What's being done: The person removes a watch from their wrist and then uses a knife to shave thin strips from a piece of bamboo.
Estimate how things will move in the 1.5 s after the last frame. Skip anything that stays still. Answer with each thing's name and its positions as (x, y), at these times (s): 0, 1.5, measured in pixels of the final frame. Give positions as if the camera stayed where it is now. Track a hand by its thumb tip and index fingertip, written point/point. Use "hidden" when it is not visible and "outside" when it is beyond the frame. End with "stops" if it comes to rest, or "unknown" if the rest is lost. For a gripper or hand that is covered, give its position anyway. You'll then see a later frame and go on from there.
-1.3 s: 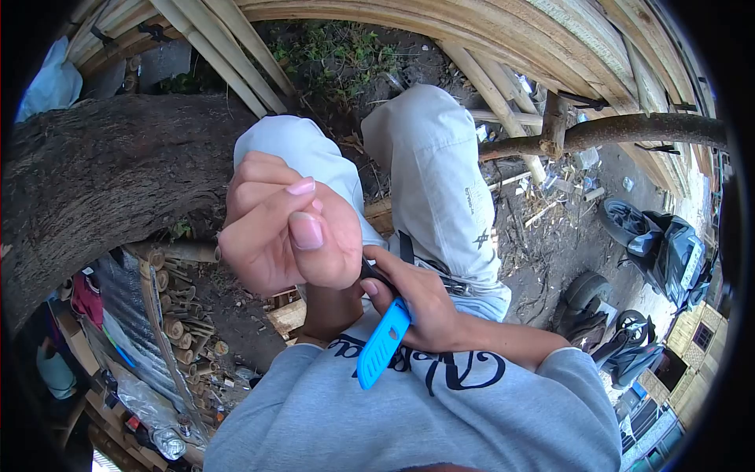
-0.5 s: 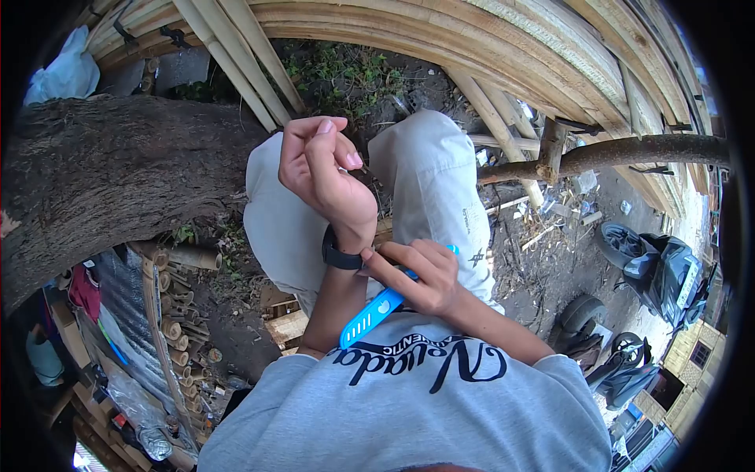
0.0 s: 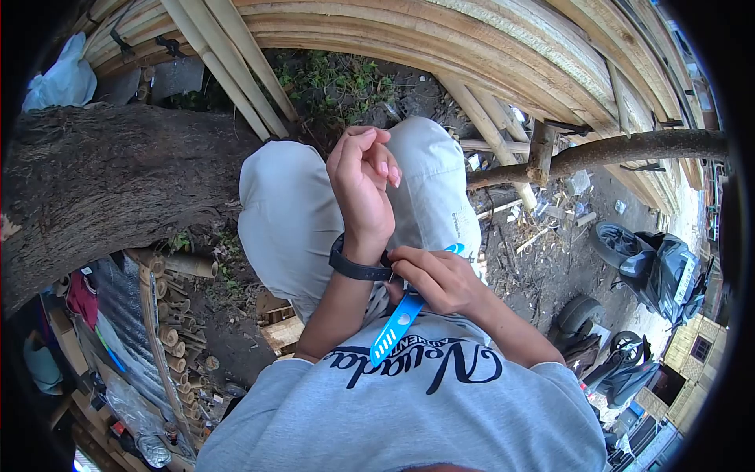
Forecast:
black wristwatch: (352, 265) (550, 128)
knife with blue handle: (425, 287) (581, 145)
blue plastic knife sheath: (395, 330) (582, 140)
left hand: (363, 132)/(381, 137) (549, 148)/(546, 125)
right hand: (394, 282)/(399, 262) (557, 146)/(567, 106)

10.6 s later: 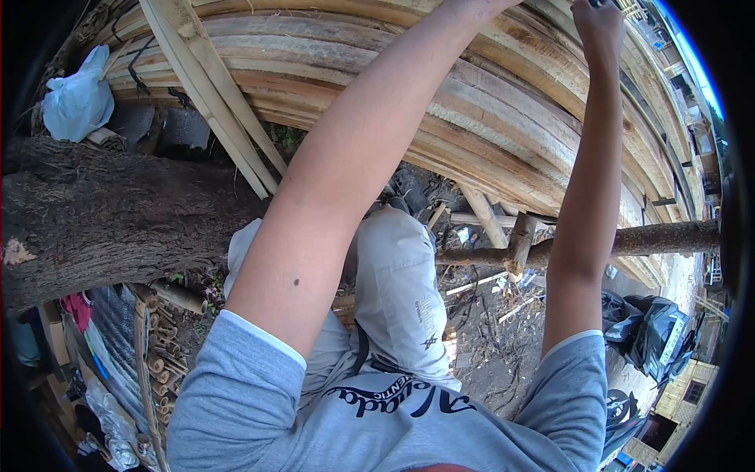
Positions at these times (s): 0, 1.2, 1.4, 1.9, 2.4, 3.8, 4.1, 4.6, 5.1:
knife with blue handle: hidden hidden hidden (334, 184) (333, 210) hidden hidden (378, 258) (355, 202)
blue plastic knife sheath: hidden (206, 62) (238, 84) (358, 140) (316, 187) (343, 164) (343, 161) (407, 236) (376, 192)
long flat bamboo strip: (230, 92) (232, 109) (244, 110) (341, 106) (346, 97) (363, 149) (364, 149) (410, 202) (379, 184)
left hand: outside (195, 188)/(198, 180) (205, 192)/(207, 185) (301, 203)/(294, 207) (311, 246)/(292, 227) (249, 367)/(237, 366) (242, 377)/(228, 372) (240, 374)/(228, 366) (246, 335)/(237, 326)
right hand: outside (198, 59)/(207, 48) (207, 88)/(220, 83) (270, 180)/(304, 151) (294, 195)/(313, 169) (310, 163)/(314, 145) (311, 159)/(316, 145) (362, 228)/(361, 200) (349, 191)/(349, 165)

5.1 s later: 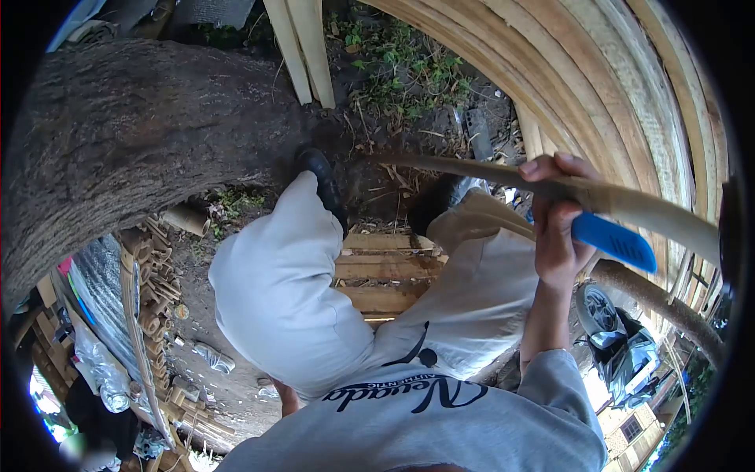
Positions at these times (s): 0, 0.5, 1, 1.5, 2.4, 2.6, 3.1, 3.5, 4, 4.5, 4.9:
knife with blue handle: (566, 224) (560, 115) (565, 160) (558, 90) (512, 373) (526, 378) (527, 306) (482, 340) (481, 400) (497, 434) (466, 367)
blue plastic knife sheath: (613, 241) (615, 134) (608, 176) (607, 97) (581, 396) (576, 387) (558, 360) (521, 351) (504, 392) (515, 433) (484, 353)
long flat bamboo strip: (572, 189) (558, 98) (584, 126) (550, 65) (574, 370) (581, 370) (564, 295) (555, 299) (483, 297) (506, 325) (470, 289)
left hand: (258, 273)/(248, 261) (264, 212)/(256, 197) (267, 192)/(262, 167) (314, 163)/(309, 123) (259, 378)/(274, 380) (213, 368)/(232, 368) (524, 231)/(516, 246) (528, 217)/(532, 223) (484, 192)/(485, 196) (503, 254)/(473, 260) (480, 258)/(479, 265)
right hand: (573, 209)/(560, 151) (558, 113)/(533, 80) (552, 134)/(534, 90) (560, 88)/(529, 45) (550, 376)/(555, 326) (555, 374)/(565, 333) (570, 341)/(589, 298) (507, 324)/(523, 303) (484, 406)/(466, 378) (482, 435)/(483, 415) (444, 358)/(441, 345)

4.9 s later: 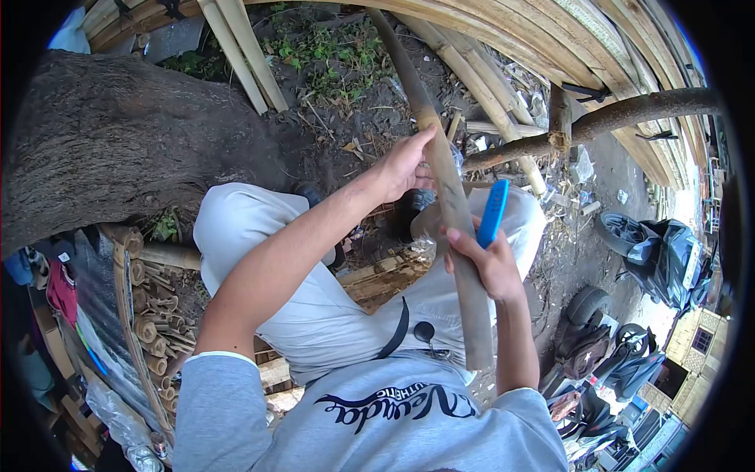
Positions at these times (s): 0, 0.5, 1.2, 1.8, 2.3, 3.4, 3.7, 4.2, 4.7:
knife with blue handle: (484, 240) (388, 206) (384, 192) (424, 196) (429, 164) (351, 177) (426, 169) (367, 205) (363, 198)
blue plastic knife sheath: (493, 211) (366, 180) (329, 147) (351, 149) (356, 152) hidden hidden hidden hidden
long flat bamboo strip: (439, 153) (332, 149) (346, 129) (361, 129) (367, 128) (356, 129) (356, 138) (347, 161) (351, 161)
left hand: (433, 124)/(445, 146) (336, 163)/(319, 155) (331, 134)/(349, 148) (351, 136)/(372, 145) (355, 140)/(374, 145) (360, 166)/(364, 158) (354, 162)/(364, 163) (338, 188)/(355, 203) (343, 189)/(359, 201)
right hand: (450, 233)/(444, 230) (363, 200)/(373, 198) (390, 194)/(391, 206) (420, 163)/(411, 168) (445, 156)/(441, 150) (325, 180)/(330, 169) (420, 174)/(422, 178) (374, 211)/(384, 209) (373, 197)/(388, 194)

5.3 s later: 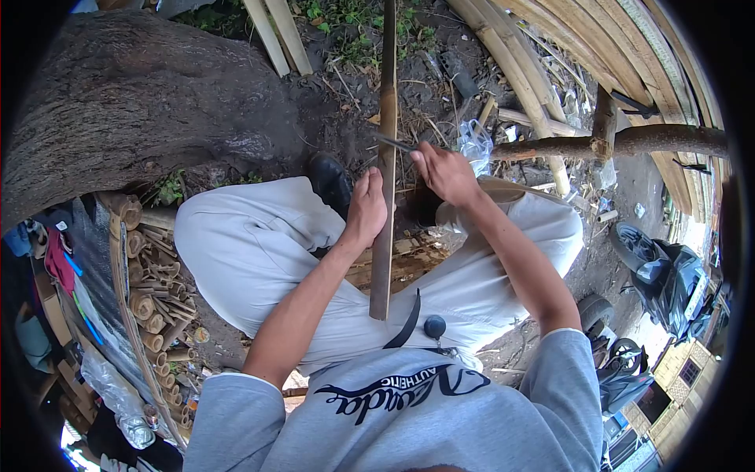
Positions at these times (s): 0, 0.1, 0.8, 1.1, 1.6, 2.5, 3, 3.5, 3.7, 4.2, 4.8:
knife with blue handle: (407, 146) (412, 133) (388, 179) (418, 123) (392, 150) (394, 148) (435, 116) (406, 121) (391, 150) (402, 129) (394, 157)
long flat bamboo strip: (387, 136) (388, 135) (387, 126) (393, 129) (387, 120) (391, 124) (393, 130) (390, 123) (399, 122) (397, 131) (397, 136)
left hand: (372, 168)/(389, 184) (371, 168)/(387, 183) (373, 165)/(381, 172) (379, 170)/(392, 185) (374, 160)/(386, 176) (376, 168)/(387, 184) (380, 168)/(388, 189) (389, 164)/(404, 158) (408, 183)/(409, 169) (415, 194)/(408, 176) (416, 202)/(406, 185)
right hand: (411, 159)/(425, 160) (415, 148)/(430, 152) (400, 174)/(412, 170) (415, 131)/(426, 134) (406, 154)/(418, 152) (409, 147)/(418, 145) (432, 118)/(442, 124) (420, 125)/(430, 129) (404, 156)/(420, 154) (412, 140)/(426, 141) (403, 152)/(415, 151)

